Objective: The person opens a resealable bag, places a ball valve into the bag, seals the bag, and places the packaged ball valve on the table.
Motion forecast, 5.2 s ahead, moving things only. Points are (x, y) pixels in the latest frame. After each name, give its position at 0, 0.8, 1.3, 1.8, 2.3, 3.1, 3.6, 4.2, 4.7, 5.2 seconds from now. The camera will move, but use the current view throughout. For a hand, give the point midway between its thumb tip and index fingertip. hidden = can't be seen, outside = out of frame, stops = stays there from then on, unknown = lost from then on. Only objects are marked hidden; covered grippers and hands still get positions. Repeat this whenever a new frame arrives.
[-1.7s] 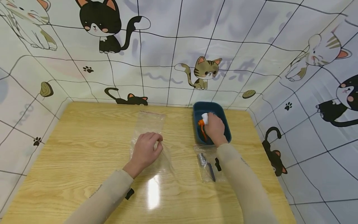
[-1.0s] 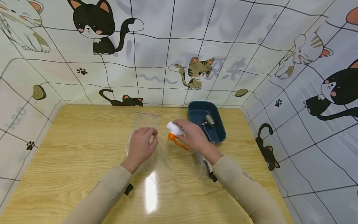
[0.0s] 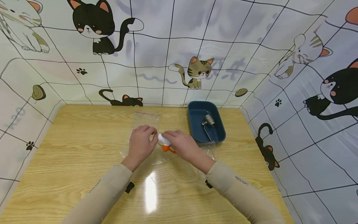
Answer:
white ball valve with orange handle: (166, 143) (164, 147) (162, 142) (161, 143) (164, 141) (164, 142) (163, 140) (161, 140) (162, 141) (155, 138)
clear resealable bag with red strip: (147, 151) (147, 149) (143, 147) (142, 145) (141, 142) (144, 140) (143, 142) (142, 140) (142, 137) (147, 139)

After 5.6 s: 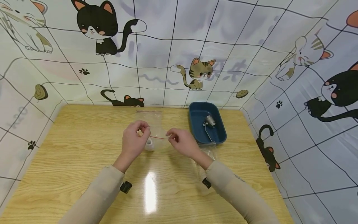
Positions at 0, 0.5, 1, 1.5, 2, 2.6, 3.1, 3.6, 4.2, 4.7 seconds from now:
white ball valve with orange handle: (148, 144) (150, 145) (157, 145) (161, 145) stops
clear resealable bag with red strip: (152, 141) (155, 142) (158, 140) (160, 141) stops
left hand: (150, 129) (149, 126) (150, 130) (160, 133) (159, 134) (157, 134) (158, 135) stops
right hand: (169, 138) (172, 137) (176, 131) (164, 130) (159, 134) (160, 133) (160, 135) (161, 136) stops

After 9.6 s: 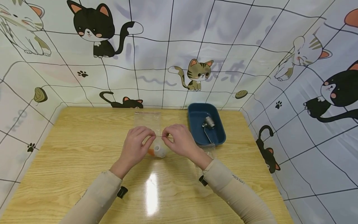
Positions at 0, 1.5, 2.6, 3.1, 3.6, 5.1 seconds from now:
right hand: (165, 138) (169, 138) (172, 138) (173, 138) (175, 137) (167, 134)

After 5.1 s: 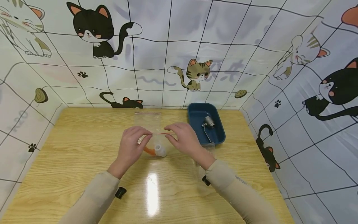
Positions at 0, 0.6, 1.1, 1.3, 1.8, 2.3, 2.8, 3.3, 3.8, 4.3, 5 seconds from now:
white ball valve with orange handle: (157, 151) (158, 151) (157, 151) (157, 150) (157, 150) (157, 150) (156, 151) (156, 151) (156, 153) (161, 163) (169, 174)
clear resealable bag with red strip: (158, 145) (157, 146) (158, 146) (158, 145) (160, 145) (160, 145) (159, 146) (158, 145) (157, 146) (159, 153) (167, 161)
left hand: (153, 136) (155, 137) (152, 137) (151, 136) (150, 136) (149, 136) (148, 138) (147, 138) (144, 138) (144, 139) (144, 141)
right hand: (167, 133) (157, 136) (165, 137) (171, 137) (181, 138) (182, 138) (172, 137) (166, 144) (163, 144) (167, 150) (174, 157)

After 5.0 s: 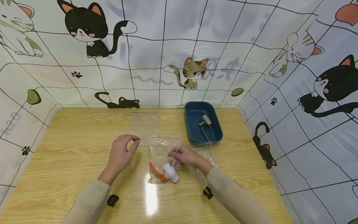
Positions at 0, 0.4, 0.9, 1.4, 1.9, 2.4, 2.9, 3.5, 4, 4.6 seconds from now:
empty clear resealable bag: (144, 128) (144, 128) (144, 128) (144, 128) (144, 127) (138, 128) (132, 130) (128, 136) (127, 143) (127, 147)
left hand: (141, 141) (141, 142) (141, 143) (142, 145) (145, 141) (137, 140) (131, 143) (126, 139) (118, 128) (117, 132)
right hand: (172, 156) (171, 159) (173, 152) (179, 139) (177, 135) (173, 135) (171, 136) (170, 136) stops

